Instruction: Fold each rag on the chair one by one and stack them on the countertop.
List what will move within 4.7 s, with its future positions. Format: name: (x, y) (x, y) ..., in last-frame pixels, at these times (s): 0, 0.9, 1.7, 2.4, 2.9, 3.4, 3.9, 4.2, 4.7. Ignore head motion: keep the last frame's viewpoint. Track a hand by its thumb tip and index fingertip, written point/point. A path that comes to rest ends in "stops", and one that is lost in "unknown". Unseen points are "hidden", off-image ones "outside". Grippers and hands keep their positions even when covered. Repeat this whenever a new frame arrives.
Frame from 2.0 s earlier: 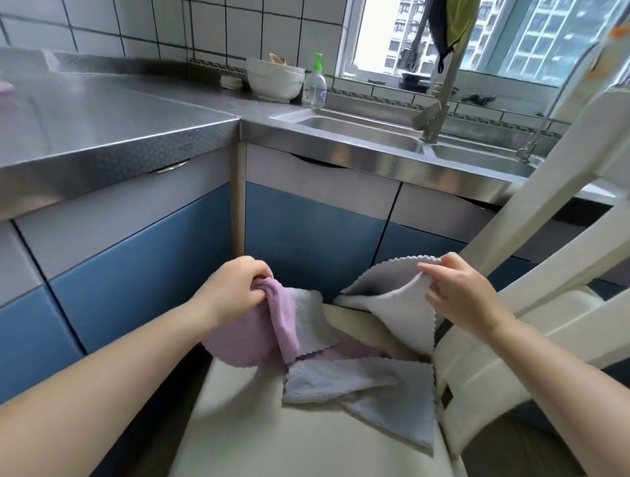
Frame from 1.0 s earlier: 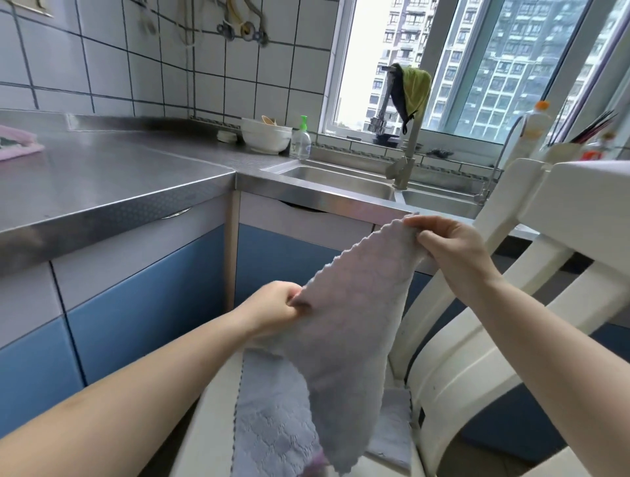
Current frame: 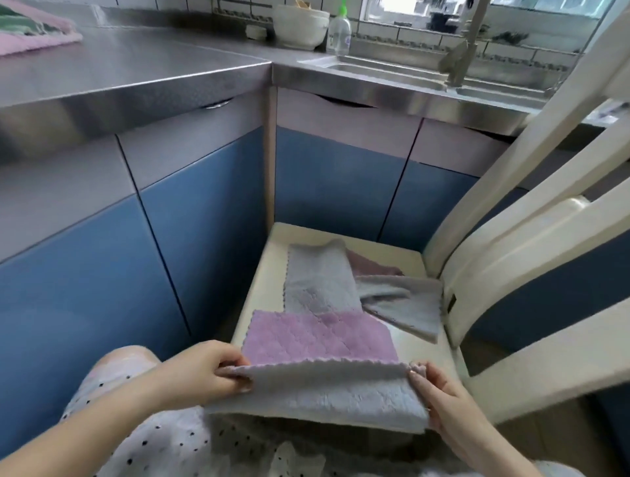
grey and purple rag: (320, 372) (318, 356) (316, 354) (307, 354) (320, 340) (322, 327) (314, 354) (317, 353) (308, 296)
left hand: (257, 385)/(247, 390) (262, 310)/(259, 319) (301, 353)/(298, 339) (283, 331)/(284, 312) (263, 314)/(262, 298) (290, 302)/(277, 267) (263, 362)/(286, 336) (282, 370)/(289, 358) (287, 302)/(286, 291)
right hand: (405, 376)/(398, 378) (394, 328)/(389, 332) (310, 368)/(313, 350) (322, 325)/(321, 312) (315, 302)/(325, 299) (339, 283)/(336, 287) (352, 367)/(331, 353) (358, 375)/(336, 364) (336, 294)/(334, 301)

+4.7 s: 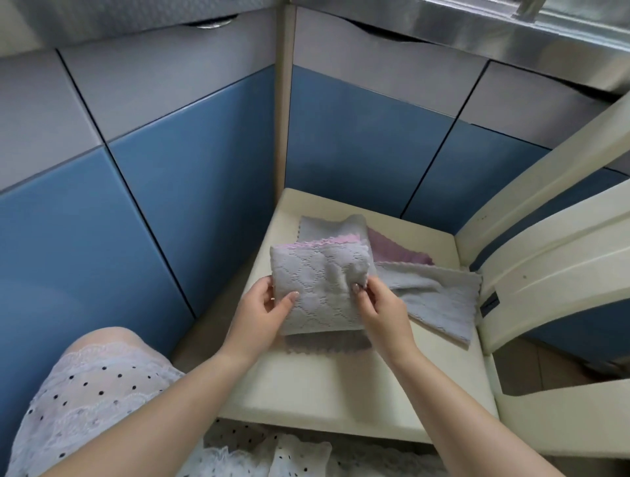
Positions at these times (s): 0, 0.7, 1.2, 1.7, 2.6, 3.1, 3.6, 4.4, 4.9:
grey and purple rag: (321, 287) (324, 290) (325, 292) (326, 296) (184, 152) hidden hidden hidden hidden
left hand: (296, 292)/(295, 280) (303, 288)/(306, 266) (316, 290)/(308, 262) (290, 282)/(282, 266) (124, 139)/(105, 131) unknown
right hand: (356, 286)/(352, 294) (341, 283)/(337, 262) (323, 296)/(339, 267) (350, 283)/(359, 288) (292, 139)/(252, 136) unknown

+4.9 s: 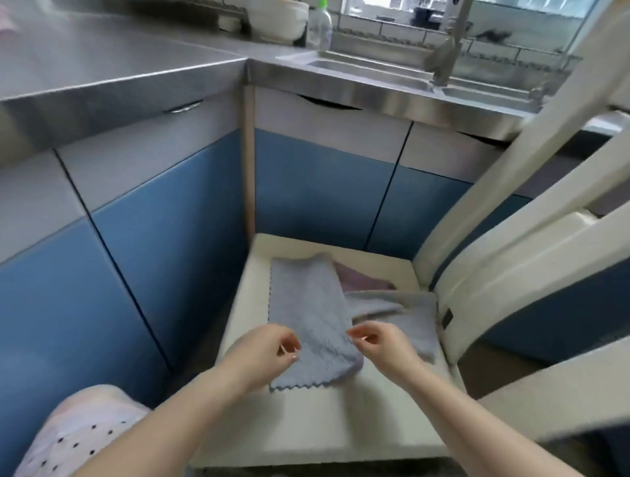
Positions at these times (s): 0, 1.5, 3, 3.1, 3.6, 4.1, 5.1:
grey and purple rag: (310, 317) (332, 243) (321, 401) (322, 400) (321, 398) (314, 399) (290, 395)
left hand: (299, 348)/(301, 346) (268, 164)/(281, 165) (257, 347)/(256, 327) (258, 345)/(256, 324) (259, 351)/(255, 325) (293, 398)/(278, 387) (236, 391)/(255, 376)
right hand: (353, 340)/(346, 333) (430, 207)/(427, 207) (400, 363)/(394, 370) (397, 359)/(393, 366) (398, 356)/(398, 344) (322, 404)/(326, 382) (334, 408)/(311, 385)

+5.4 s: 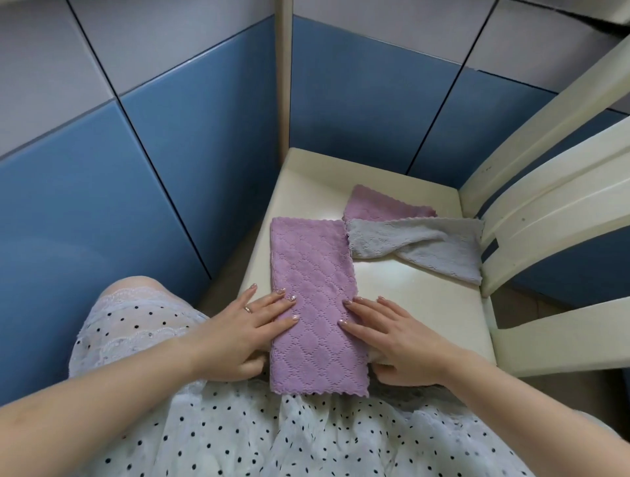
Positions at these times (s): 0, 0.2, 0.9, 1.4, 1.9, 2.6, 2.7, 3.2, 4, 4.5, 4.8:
grey and purple rag: (315, 305) (316, 306) (308, 250) (311, 250) (306, 249) (274, 270) (263, 274) (129, 110) hidden hidden hidden
left hand: (267, 352)/(295, 318) (279, 339)/(295, 320) (276, 248)/(279, 223) (271, 240)/(278, 229) (299, 254)/(294, 230) (248, 261)/(245, 255) (241, 264)/(233, 255) (98, 128)/(94, 100) unknown
right hand: (372, 369)/(341, 321) (356, 354)/(337, 326) (341, 237)/(344, 248) (352, 235)/(355, 226) (306, 264)/(317, 235) (303, 266)/(309, 252) (294, 267)/(299, 259) (226, 96)/(195, 84) unknown

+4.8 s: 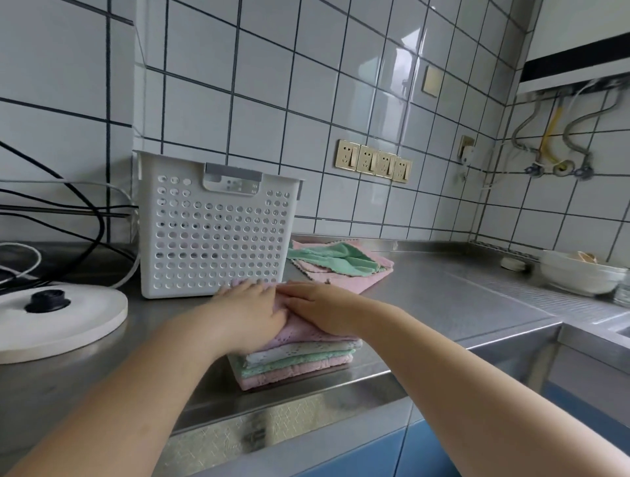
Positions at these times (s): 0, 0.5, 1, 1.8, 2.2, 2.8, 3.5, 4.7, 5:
grey and purple rag: (295, 327) (266, 299) hidden hidden hidden hidden hidden hidden hidden
left hand: (283, 307)/(272, 282) (365, 291)/(372, 280) outside outside outside outside outside outside outside
right hand: (281, 296)/(271, 283) (379, 292)/(366, 287) outside outside outside outside unknown

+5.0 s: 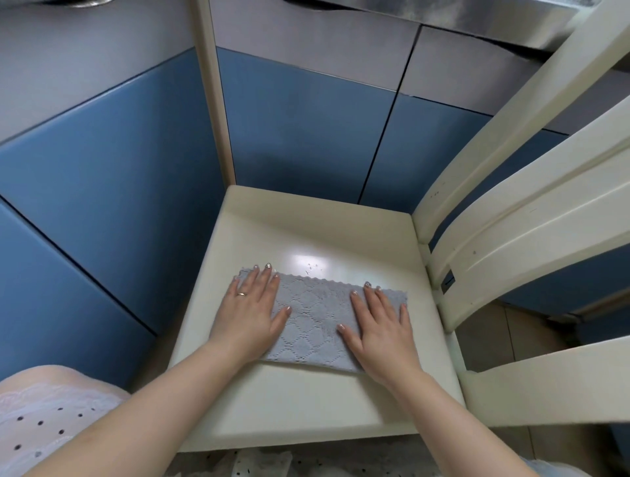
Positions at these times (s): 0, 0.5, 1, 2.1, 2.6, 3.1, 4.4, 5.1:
grey and purple rag: (317, 322) (306, 318) (302, 360) (315, 301) (311, 304) (318, 305) (288, 319) hidden
left hand: (287, 308)/(277, 270) (294, 388)/(319, 362) (237, 353)/(257, 343) (281, 302)/(275, 310) (277, 290)/(270, 304) (296, 296)/(305, 273) (249, 317)/(243, 304) unknown
right hand: (340, 324)/(354, 286) (329, 306)/(312, 295) (349, 372)/(330, 347) (350, 296)/(349, 312) (347, 293)/(353, 311) (342, 288)/(343, 268) (327, 313)/(330, 304) unknown

